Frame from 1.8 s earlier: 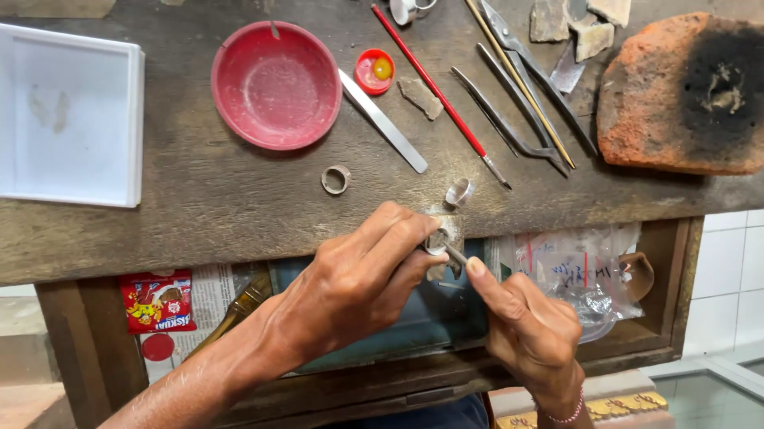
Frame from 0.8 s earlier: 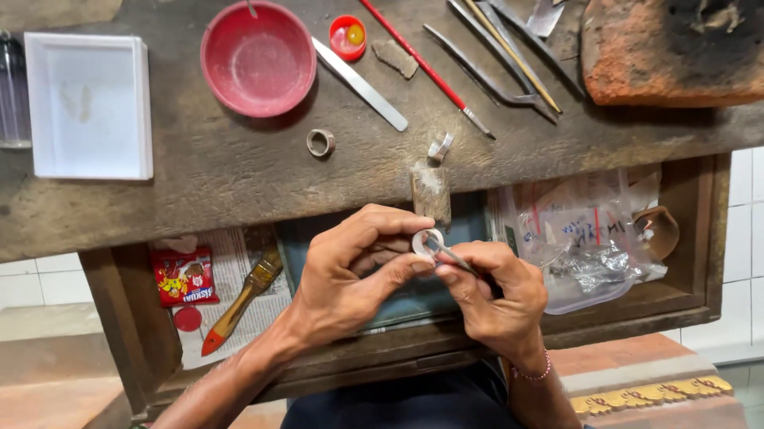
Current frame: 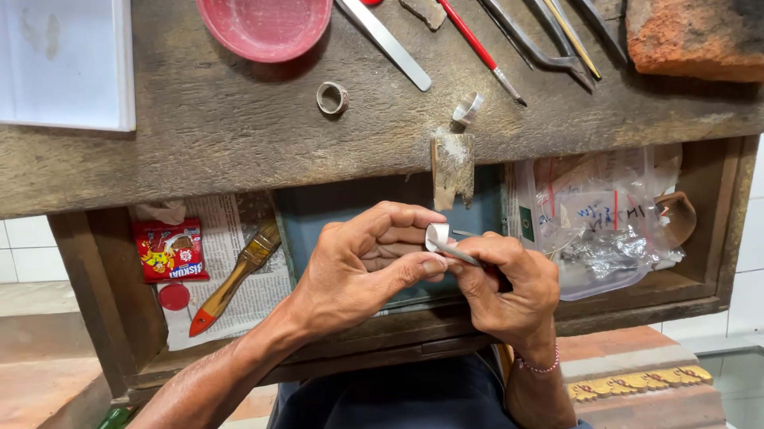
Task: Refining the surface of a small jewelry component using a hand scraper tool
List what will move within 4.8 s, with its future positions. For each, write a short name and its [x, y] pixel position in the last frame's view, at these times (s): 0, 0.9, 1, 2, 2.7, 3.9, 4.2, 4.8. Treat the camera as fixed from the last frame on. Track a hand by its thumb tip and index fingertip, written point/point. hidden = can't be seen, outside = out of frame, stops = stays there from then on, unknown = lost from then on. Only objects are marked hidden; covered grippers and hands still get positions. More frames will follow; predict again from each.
silver ring: [437, 237] [419, 242] [420, 241] [415, 239] [407, 241] [422, 260] [429, 258] [425, 247]
slim metal hand scraper: [460, 254] [439, 246] [436, 244] [443, 256] [444, 254] [528, 223] [463, 252] [453, 255]
silver ring: [468, 108] [468, 108] [468, 108] [468, 108] [468, 108] [508, 207] [457, 248] [445, 251]
left hand: [437, 269]/[441, 223] [423, 263]/[429, 227] [421, 260]/[428, 226] [406, 225]/[431, 232] [424, 246]/[408, 247] [424, 282]/[417, 271] [434, 286]/[440, 226] [427, 267]/[440, 234]
right hand: [454, 259]/[461, 254] [441, 254]/[446, 252] [442, 252]/[444, 250] [443, 258]/[441, 249] [442, 263]/[440, 247] [499, 219]/[509, 218] [450, 268]/[463, 256] [448, 260]/[448, 252]

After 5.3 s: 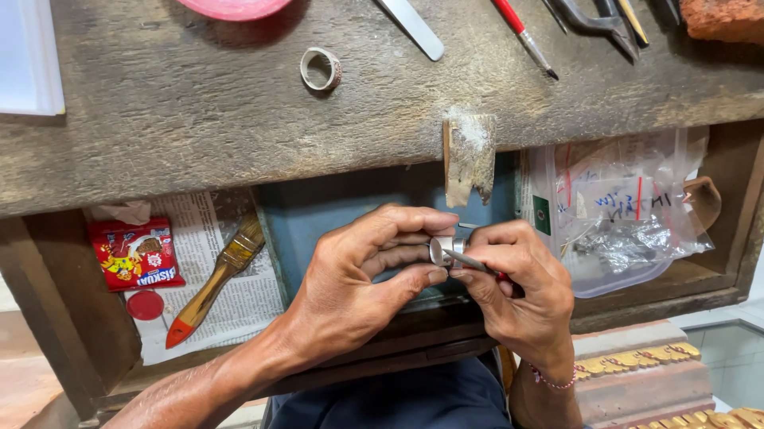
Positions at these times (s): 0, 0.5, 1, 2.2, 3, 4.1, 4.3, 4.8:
slim metal hand scraper: [470, 261] [470, 262] [472, 265] [477, 270] [483, 273] [488, 270] [535, 258] [528, 89]
silver ring: [458, 251] [460, 252] [460, 254] [463, 260] [465, 261] [463, 261] [507, 235] [549, 77]
left hand: [444, 276]/[449, 223] [442, 274]/[451, 220] [448, 282]/[452, 223] [448, 288]/[453, 229] [446, 290]/[458, 240] [448, 285]/[462, 249] [451, 292]/[461, 252] [430, 283]/[452, 231]
right hand: [464, 267]/[463, 257] [464, 267]/[466, 257] [464, 269]/[466, 262] [465, 274]/[472, 273] [470, 276]/[474, 273] [473, 278]/[473, 269] [519, 255]/[524, 249] [546, 95]/[548, 87]

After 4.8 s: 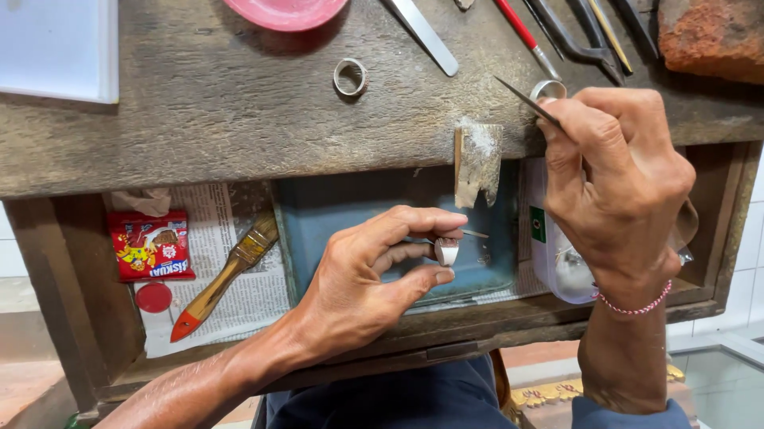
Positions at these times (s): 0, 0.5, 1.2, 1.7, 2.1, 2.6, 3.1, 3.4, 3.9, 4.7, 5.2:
silver ring: [446, 251] [447, 254] [438, 135] [470, 103] [473, 97] [468, 101] [470, 101] [468, 103] [471, 104] stops
slim metal hand scraper: [531, 104] [538, 105] [601, 138] [494, 145] [492, 148] [495, 150] [492, 138] [492, 138] [488, 131] [488, 138] [489, 144]
left hand: [440, 274]/[462, 225] [455, 278]/[455, 244] [441, 153]/[451, 95] [473, 132]/[488, 82] [487, 109]/[484, 89] [472, 111]/[469, 102] [472, 113]/[464, 107] [473, 117]/[466, 108] [474, 120]/[466, 106] [479, 115]/[468, 110] [485, 114]/[468, 113]
right hand: [547, 109]/[549, 102] [546, 114]/[555, 88] [605, 164]/[613, 128] [537, 179]/[518, 152] [539, 177]/[517, 155] [568, 167]/[519, 154] [573, 162]/[515, 144] [581, 159]/[519, 143] [559, 154]/[515, 134] [563, 155]/[512, 140] [564, 170]/[515, 149]

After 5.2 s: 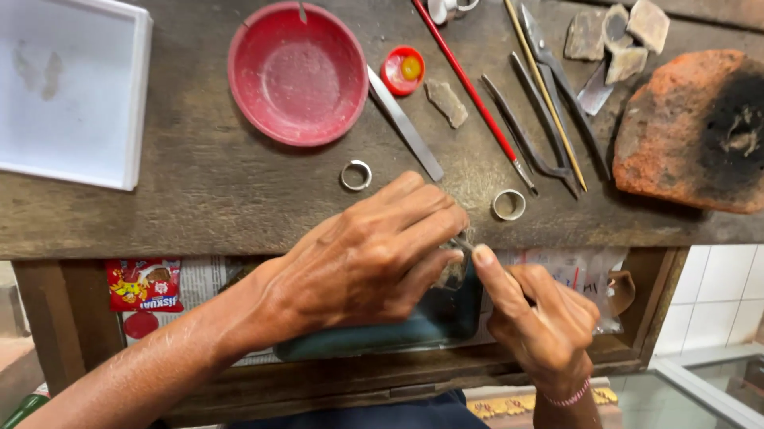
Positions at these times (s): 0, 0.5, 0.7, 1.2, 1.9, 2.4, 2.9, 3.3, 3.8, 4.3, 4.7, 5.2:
slim metal hand scraper: [462, 244] [470, 251] [468, 250] [464, 241] [470, 254] [465, 243] [473, 256] [467, 244] [474, 253] [467, 239] [466, 238] [471, 251]

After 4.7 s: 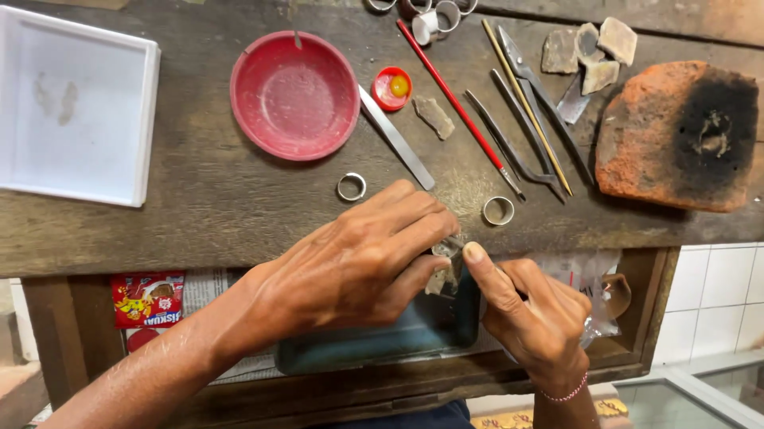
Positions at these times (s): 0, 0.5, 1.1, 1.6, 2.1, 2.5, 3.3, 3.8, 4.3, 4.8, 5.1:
slim metal hand scraper: [457, 243] [464, 256] [463, 258] [460, 255] [456, 247] [456, 247] [460, 249] [464, 260] [459, 247] [459, 250] [462, 253]
left hand: [440, 256]/[438, 250] [450, 248]/[436, 252] [450, 249]/[437, 251] [453, 247]/[444, 247] [454, 249]/[445, 245] [453, 252]/[446, 243] [457, 249]/[448, 240] stops
right hand: [505, 267]/[474, 251] [505, 284]/[482, 266] [502, 285]/[480, 268] [501, 291]/[476, 266] [504, 279]/[473, 256] [499, 275]/[474, 256] [499, 284]/[476, 260] [499, 292]/[483, 269] [498, 286]/[477, 260] [506, 287]/[479, 262] [507, 288]/[480, 266]

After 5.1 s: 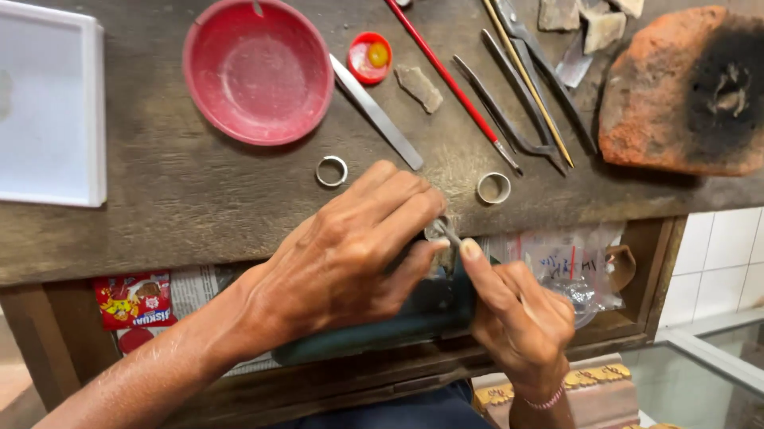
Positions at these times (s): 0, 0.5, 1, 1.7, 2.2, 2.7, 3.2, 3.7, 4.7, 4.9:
silver ring: [437, 231] [436, 231] [436, 233] [434, 232] [447, 295] [443, 315] [433, 313] [430, 316] [434, 319] [427, 325]
slim metal hand scraper: [452, 236] [456, 246] [447, 229] [451, 227] [495, 276] [472, 295] [462, 293] [460, 297] [472, 305] [459, 298]
left hand: [446, 234]/[432, 224] [446, 237]/[433, 225] [447, 239]/[434, 223] [445, 240]/[432, 223] [453, 316]/[454, 278] [444, 348]/[445, 291] [429, 341]/[440, 308] [425, 348]/[434, 307] [424, 346]/[430, 323] [430, 354]/[421, 340]
right hand: [500, 270]/[471, 249] [487, 279]/[476, 257] [493, 258]/[467, 239] [492, 255]/[472, 236] [480, 288]/[483, 267] [462, 304]/[462, 292] [451, 299]/[455, 292] [452, 299]/[454, 297] [462, 314]/[464, 302] [450, 307]/[450, 294]

